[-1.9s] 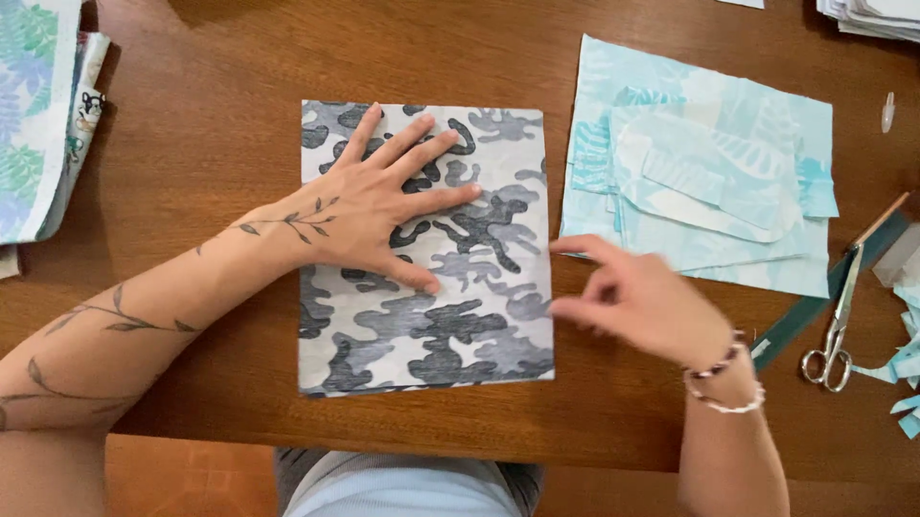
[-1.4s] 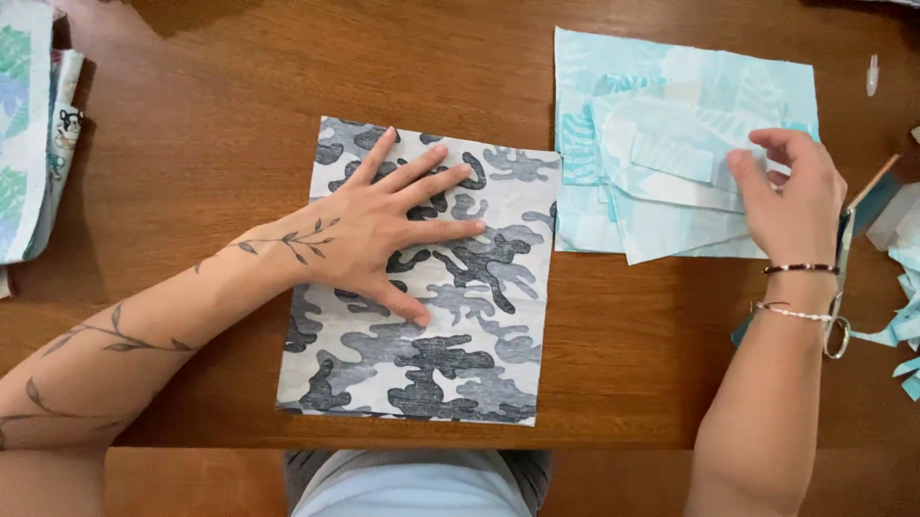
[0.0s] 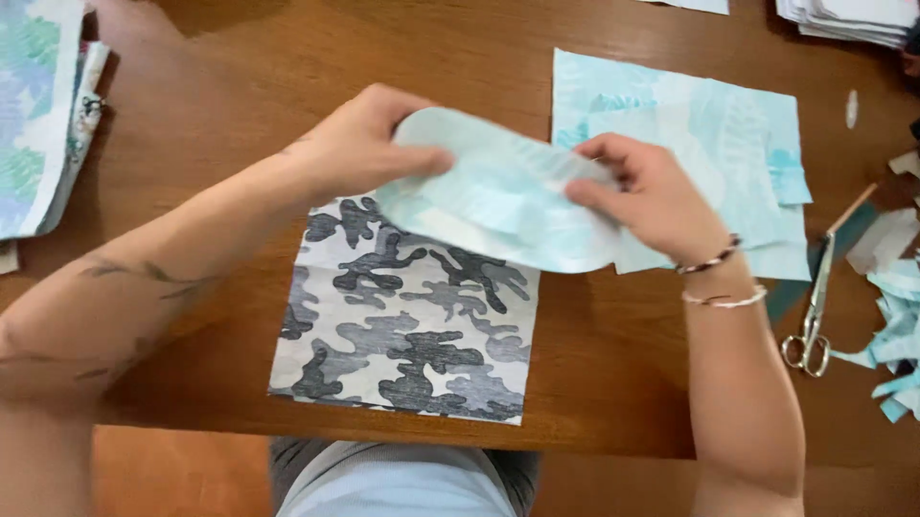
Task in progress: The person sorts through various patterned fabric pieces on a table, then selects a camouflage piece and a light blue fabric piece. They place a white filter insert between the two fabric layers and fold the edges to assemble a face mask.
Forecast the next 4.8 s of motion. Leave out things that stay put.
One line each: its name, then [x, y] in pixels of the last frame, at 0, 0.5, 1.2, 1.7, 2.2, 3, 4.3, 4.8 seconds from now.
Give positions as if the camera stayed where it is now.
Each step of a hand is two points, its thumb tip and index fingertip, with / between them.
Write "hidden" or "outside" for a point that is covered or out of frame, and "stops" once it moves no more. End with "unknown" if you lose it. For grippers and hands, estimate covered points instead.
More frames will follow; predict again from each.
light blue oval fabric piece: [499, 191] [442, 195] [432, 182] [432, 180] [431, 182] [423, 178] stops
light blue fabric strip: [496, 210] [441, 208] [431, 191] [429, 189] [430, 193] [430, 211] [409, 250] [407, 248]
left hand: [448, 159]/[451, 161] [360, 147]/[369, 133] [350, 142]/[359, 115] [345, 143]/[354, 113] [346, 150]/[364, 116] [404, 207]/[412, 201] [372, 238]/[362, 237] [371, 235]/[376, 235]
right hand: [570, 187]/[570, 170] [532, 181]/[531, 164] [529, 161]/[527, 155] [527, 161]/[529, 157] [524, 162]/[526, 154] [469, 217]/[469, 199] [479, 252]/[470, 249] [483, 251]/[475, 251]

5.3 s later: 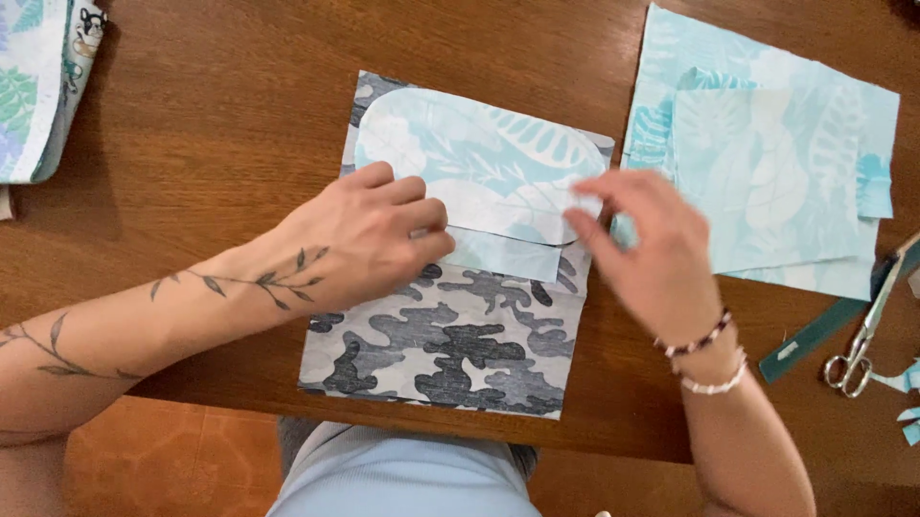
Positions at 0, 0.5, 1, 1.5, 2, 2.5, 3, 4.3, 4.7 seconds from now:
light blue oval fabric piece: [482, 165] [479, 167] [475, 173] [471, 326] [447, 328] [445, 330] [443, 330] [486, 166] [487, 165]
left hand: [425, 242]/[438, 240] [394, 152]/[402, 106] [437, 173]/[448, 51] [400, 301]/[404, 266] [367, 296]/[368, 247] [370, 298]/[358, 263] [369, 296]/[346, 292] [403, 128]/[398, 121] [405, 128]/[399, 120]
right hand: [565, 221]/[573, 193] [571, 175]/[589, 154] [587, 158]/[585, 161] [587, 303]/[605, 285] [549, 316]/[557, 296] [544, 318]/[551, 299] [543, 321]/[555, 301] [588, 164]/[602, 145] [577, 175]/[602, 139]

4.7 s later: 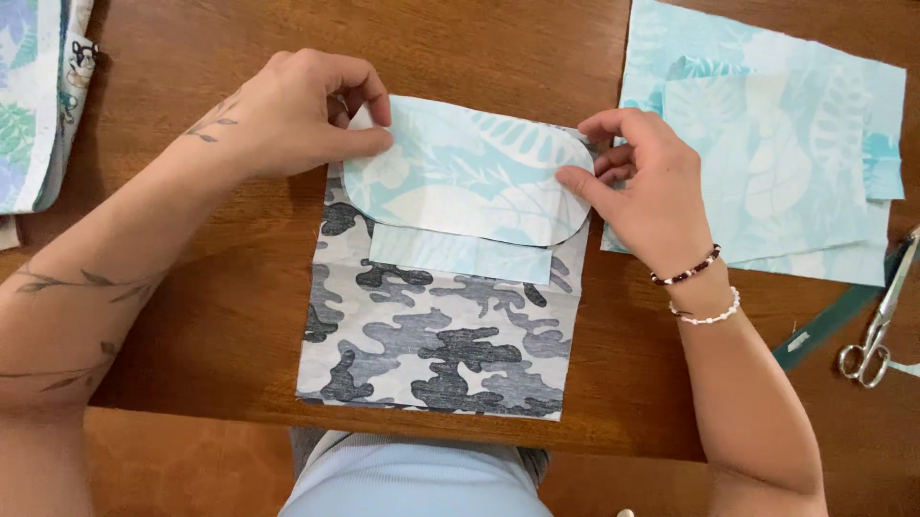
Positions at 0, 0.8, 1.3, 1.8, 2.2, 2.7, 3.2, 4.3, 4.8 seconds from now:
gray camouflage fabric: [447, 261] [447, 261] [447, 261] [447, 261] [447, 261] [447, 261] [447, 261] [481, 216] [485, 296]
light blue oval fabric piece: [467, 171] [473, 175] [552, 134] [750, 152] [776, 154] stops
light blue fabric strip: [460, 254] [460, 254] [460, 254] [460, 254] [460, 254] [490, 257] [743, 138] [795, 147] [795, 147]
left hand: [382, 140]/[377, 133] [398, 147]/[391, 97] [411, 135]/[405, 102] [473, 266]/[469, 220] [476, 275]/[475, 234] [487, 270]/[486, 243] [479, 293]/[486, 247] [484, 219]/[482, 201] [485, 226]/[491, 227]
right hand: [560, 174]/[583, 136] [547, 187]/[573, 165] [655, 112]/[661, 90] [834, 138]/[844, 121] [691, 162]/[715, 123] [534, 253]/[525, 243] [784, 146]/[780, 149] [553, 274]/[563, 209] [593, 312]/[614, 262]

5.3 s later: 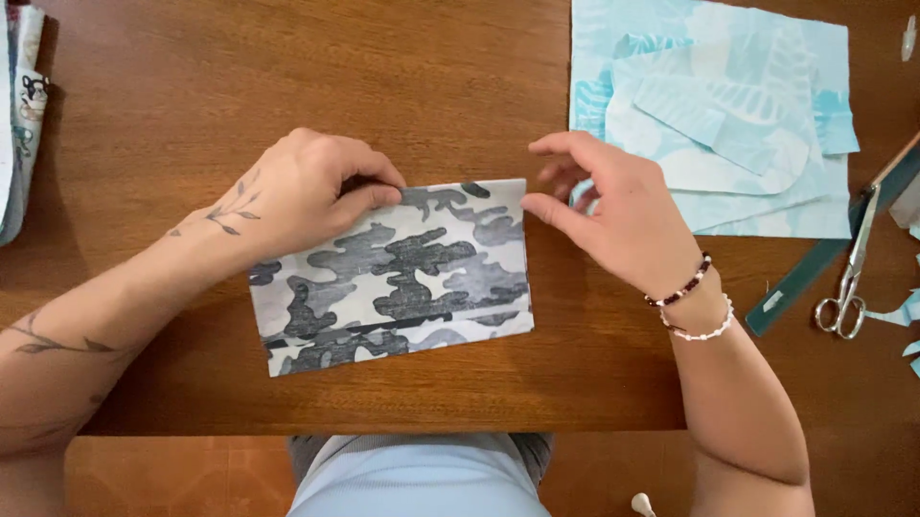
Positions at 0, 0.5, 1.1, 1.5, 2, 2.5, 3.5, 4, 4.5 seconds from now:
gray camouflage fabric: [391, 273] [392, 265] [381, 228] [381, 228] [381, 228] [381, 228] [381, 228] [384, 249] [399, 252]
light blue fabric strip: [704, 126] [704, 126] [682, 118] [456, 287] [455, 284] [455, 283] [683, 137] [697, 119] [703, 130]
left hand: [393, 193]/[399, 195] [395, 181]/[417, 178] [411, 214]/[417, 205] [437, 221]/[448, 174] [431, 287]/[449, 172] [420, 301]/[448, 171] [425, 318]/[459, 168] [414, 359]/[481, 229] [434, 308]/[456, 223]
right hand: [526, 203]/[529, 158] [549, 179]/[543, 155] [686, 118]/[693, 122] [464, 278]/[472, 273] [462, 277]/[472, 272] [461, 275]/[471, 271] [682, 126]/[677, 119] [686, 114]/[685, 100] [569, 208]/[567, 179]

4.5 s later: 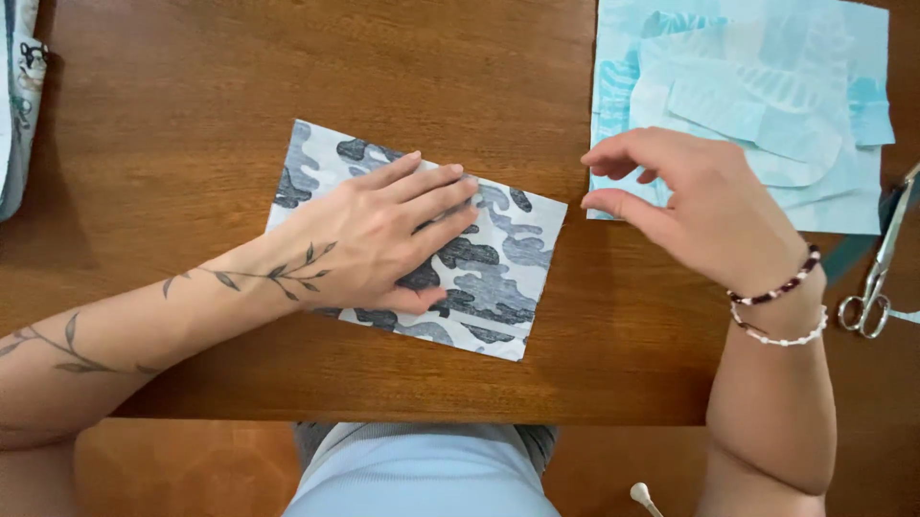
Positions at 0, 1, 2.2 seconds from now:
gray camouflage fabric: [417, 241] [434, 213] [450, 193]
left hand: [447, 299]/[472, 212] [422, 182]/[431, 166] [463, 304]/[477, 211]
right hand: [592, 200]/[590, 169] [570, 164]/[573, 149] [609, 151]/[573, 166]

